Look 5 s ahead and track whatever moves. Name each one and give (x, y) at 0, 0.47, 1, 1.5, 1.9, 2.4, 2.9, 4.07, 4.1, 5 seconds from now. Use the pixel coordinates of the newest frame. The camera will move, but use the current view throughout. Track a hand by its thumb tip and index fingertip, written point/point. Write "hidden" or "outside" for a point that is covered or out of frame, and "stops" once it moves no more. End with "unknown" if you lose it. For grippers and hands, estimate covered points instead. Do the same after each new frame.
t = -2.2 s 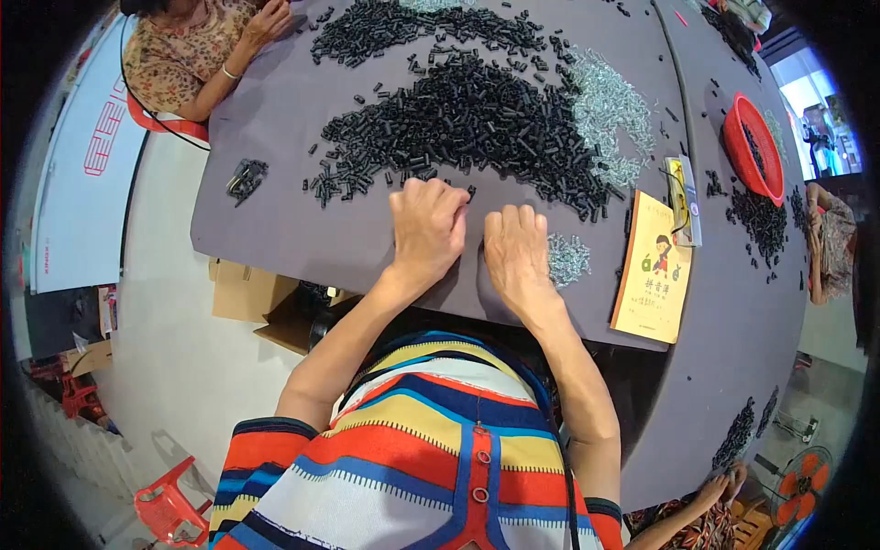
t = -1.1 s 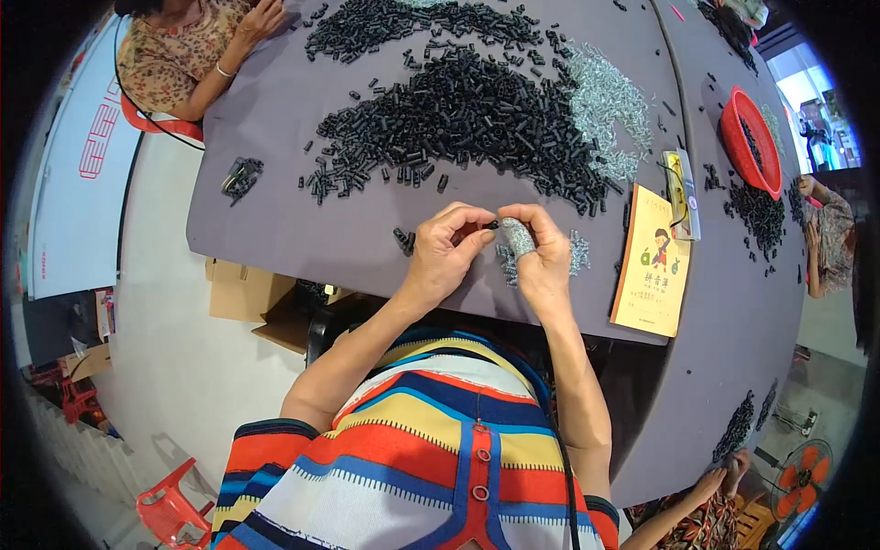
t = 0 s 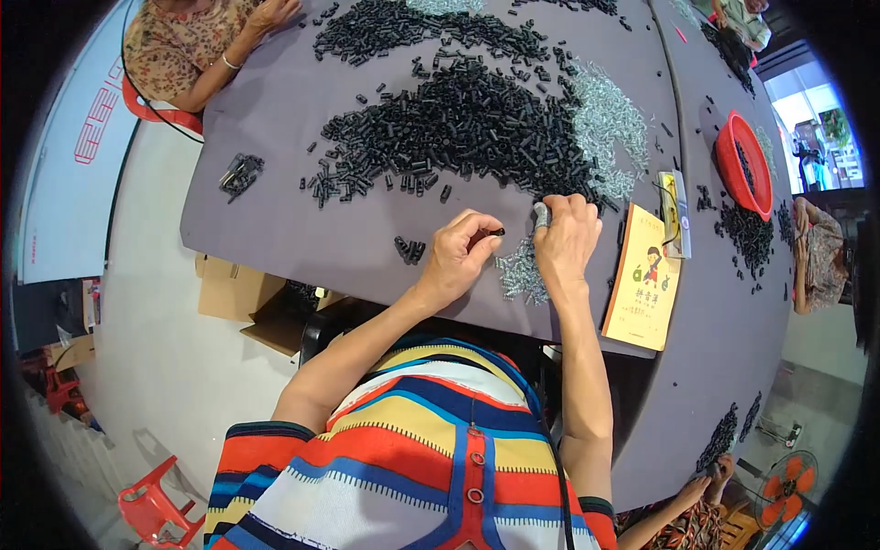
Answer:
left hand: (496, 238)/(496, 228) (496, 236)/(496, 226) (492, 234)/(499, 224) (498, 239)/(507, 230) (495, 231)/(501, 216) (495, 230)/(498, 221) (499, 229)/(503, 217) (494, 233)/(498, 222) (495, 235)/(499, 223) (495, 228)/(491, 207)
right hand: (549, 223)/(547, 202) (538, 214)/(536, 208) (537, 238)/(531, 216) (520, 252)/(517, 234) (510, 256)/(513, 242) (521, 272)/(515, 248) (523, 270)/(515, 246) (526, 272)/(519, 250) (526, 274)/(519, 252) (514, 265)/(524, 230)

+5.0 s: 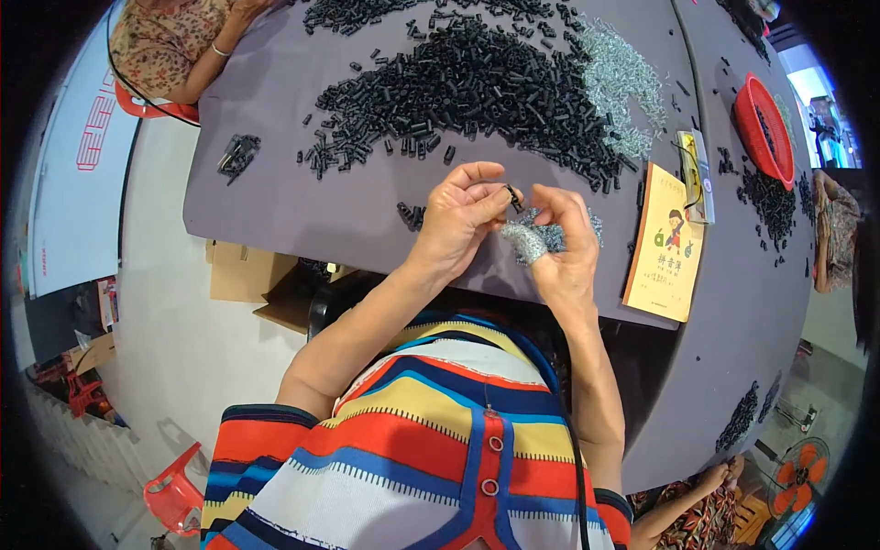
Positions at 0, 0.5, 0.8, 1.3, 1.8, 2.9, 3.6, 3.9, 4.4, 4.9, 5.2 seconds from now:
small black plastic clip piece: (514, 198) (511, 225) (502, 240) hidden hidden hidden (430, 200) stops
left hand: (503, 189)/(498, 168) (504, 217)/(504, 190) (491, 232)/(494, 210) (442, 220)/(441, 210) (433, 214)/(435, 203) (455, 191)/(456, 172) (497, 221)/(499, 210) (513, 211)/(516, 201) (510, 217)/(513, 209) (506, 216)/(508, 207) (506, 213)/(507, 205)
right hand: (526, 229)/(534, 191) (504, 238)/(506, 213) (484, 251)/(493, 229) (514, 269)/(509, 241) (609, 255)/(607, 236) (610, 264)/(606, 243) (610, 261)/(605, 234) (606, 263)/(603, 239) (619, 266)/(618, 235) (610, 254)/(606, 231) (606, 254)/(602, 234)

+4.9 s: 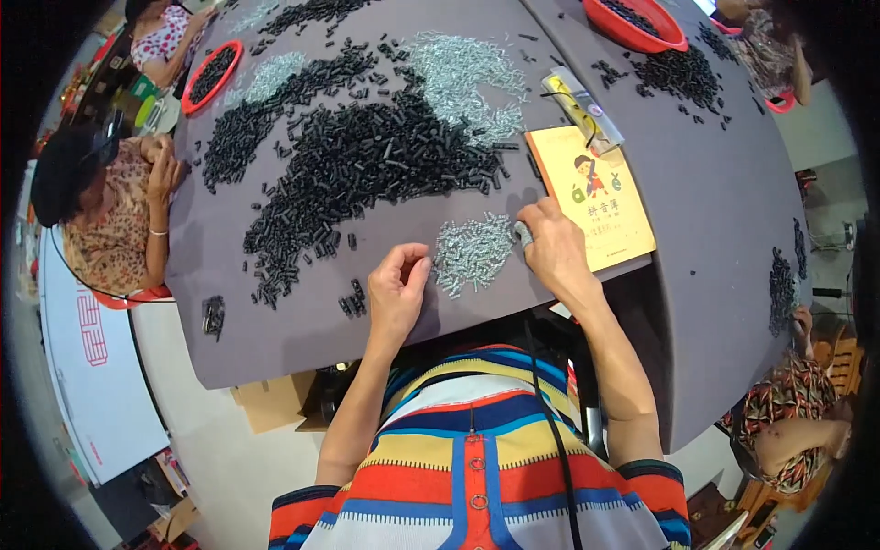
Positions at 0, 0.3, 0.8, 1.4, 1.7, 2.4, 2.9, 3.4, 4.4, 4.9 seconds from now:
small black plastic clip piece: hidden hidden hidden hidden hidden (434, 196) (429, 237) (438, 268) (415, 256) (415, 255)
left hand: (426, 261)/(424, 252) (425, 259)/(423, 251) (424, 262)/(424, 254) (430, 213)/(431, 202) (443, 187)/(444, 171) (435, 204)/(428, 194) (428, 246)/(426, 224) (433, 275)/(432, 266) (406, 259)/(412, 249) (407, 259)/(413, 248)
right hand: (541, 235)/(525, 217) (537, 237)/(523, 223) (535, 236)/(530, 227) (540, 247)/(527, 224) (541, 250)/(528, 226) (539, 252)/(524, 226) (541, 259)/(519, 228) (482, 283)/(448, 259) (460, 213)/(439, 198) (455, 220)/(434, 209)

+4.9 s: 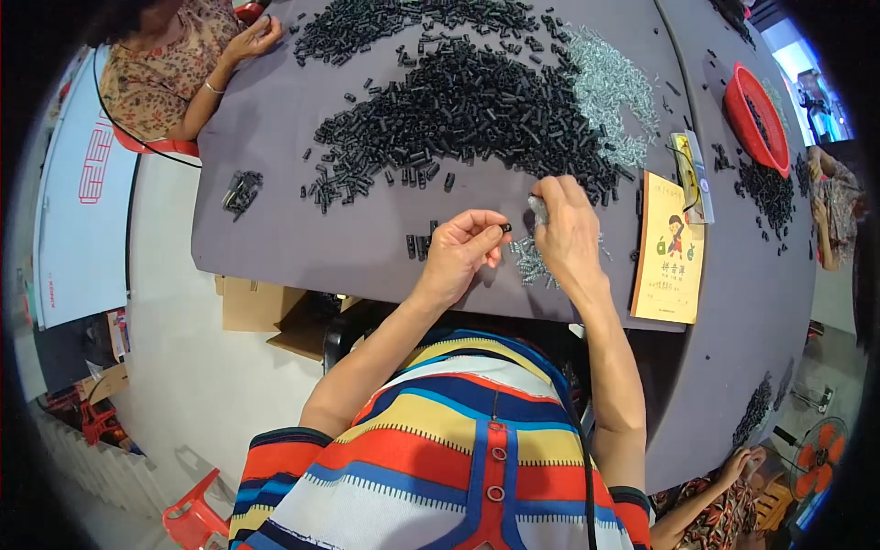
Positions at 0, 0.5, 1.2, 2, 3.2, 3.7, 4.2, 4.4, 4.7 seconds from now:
small black plastic clip piece: (505, 227) (508, 237) (513, 242) (517, 231) (456, 214) (489, 259) (497, 265) (488, 276) (482, 281)
left hand: (496, 227)/(504, 219) (498, 233)/(507, 227) (505, 237)/(513, 233) (505, 226)/(510, 212) (440, 211)/(439, 188) (480, 248)/(484, 218) (487, 263)/(494, 228) (480, 272)/(486, 242) (472, 277)/(476, 250)
right hand: (553, 213)/(542, 194) (535, 261)/(520, 236) (530, 261)/(523, 241) (522, 251)/(521, 235) (478, 245)/(478, 212) (477, 279)/(482, 242) (477, 288)/(488, 251) (471, 291)/(481, 265) (463, 293)/(477, 271)

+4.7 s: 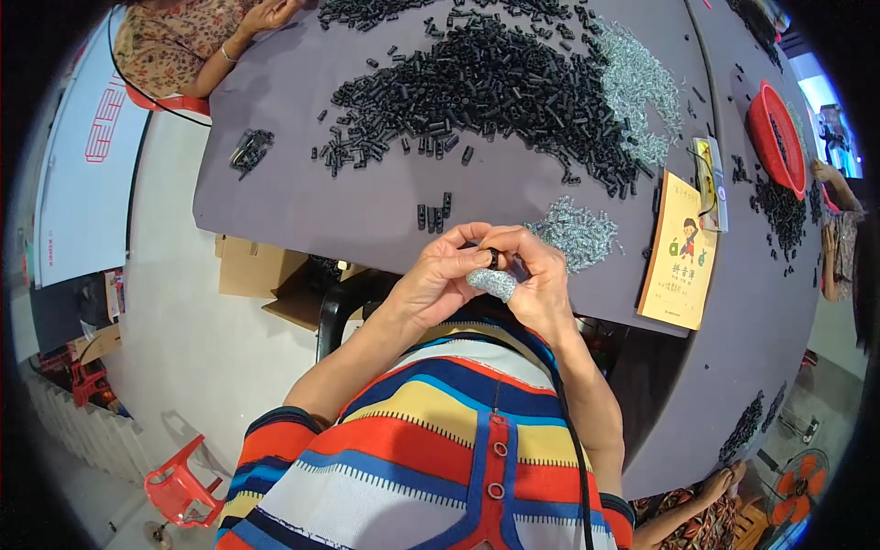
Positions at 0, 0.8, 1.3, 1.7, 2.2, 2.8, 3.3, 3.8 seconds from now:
small black plastic clip piece: (494, 258) (451, 203) (457, 207) (450, 202) stops
left hand: (483, 255)/(490, 228) (445, 204)/(448, 191) (446, 209)/(456, 196) (452, 209)/(455, 194) (582, 261)/(593, 254) (559, 192)/(564, 183) (589, 184)/(595, 178) (599, 184)/(606, 173)
right hand: (472, 270)/(489, 249) (629, 282)/(629, 260) (625, 271)/(623, 247) (634, 277)/(632, 250) (625, 283)/(627, 259) (626, 277)/(632, 255) stops

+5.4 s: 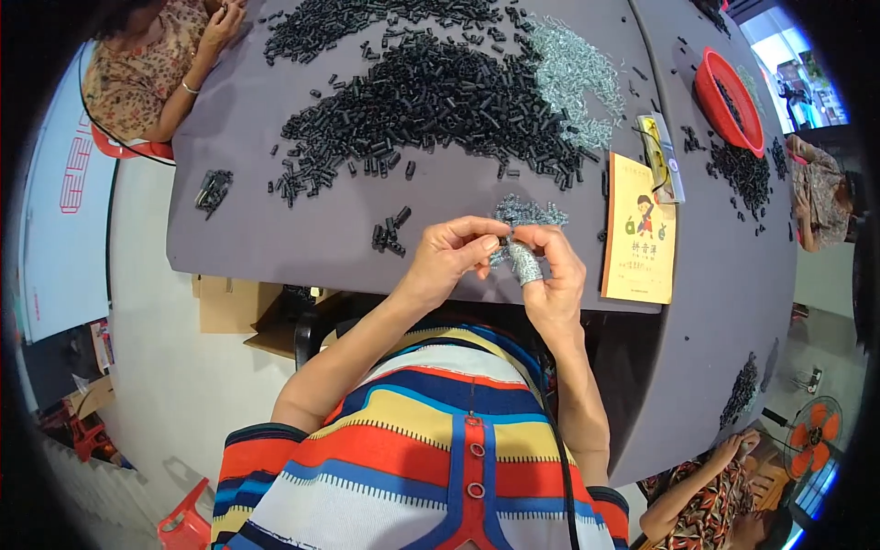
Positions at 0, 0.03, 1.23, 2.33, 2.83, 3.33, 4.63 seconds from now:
small black plastic clip piece: (502, 242) (503, 242) (471, 207) (477, 213) (477, 214) (473, 215) hidden
left hand: (492, 240)/(503, 230) (493, 241)/(503, 231) (462, 201)/(472, 192) (469, 209)/(477, 199) (470, 211)/(476, 200) (465, 214)/(469, 194) (455, 240)/(451, 215)
right hand: (532, 260)/(521, 233) (531, 259)/(520, 233) (529, 191)/(505, 172) (496, 234)/(492, 217) (493, 235)/(491, 220) (487, 235)/(487, 215) (461, 262)/(455, 227)

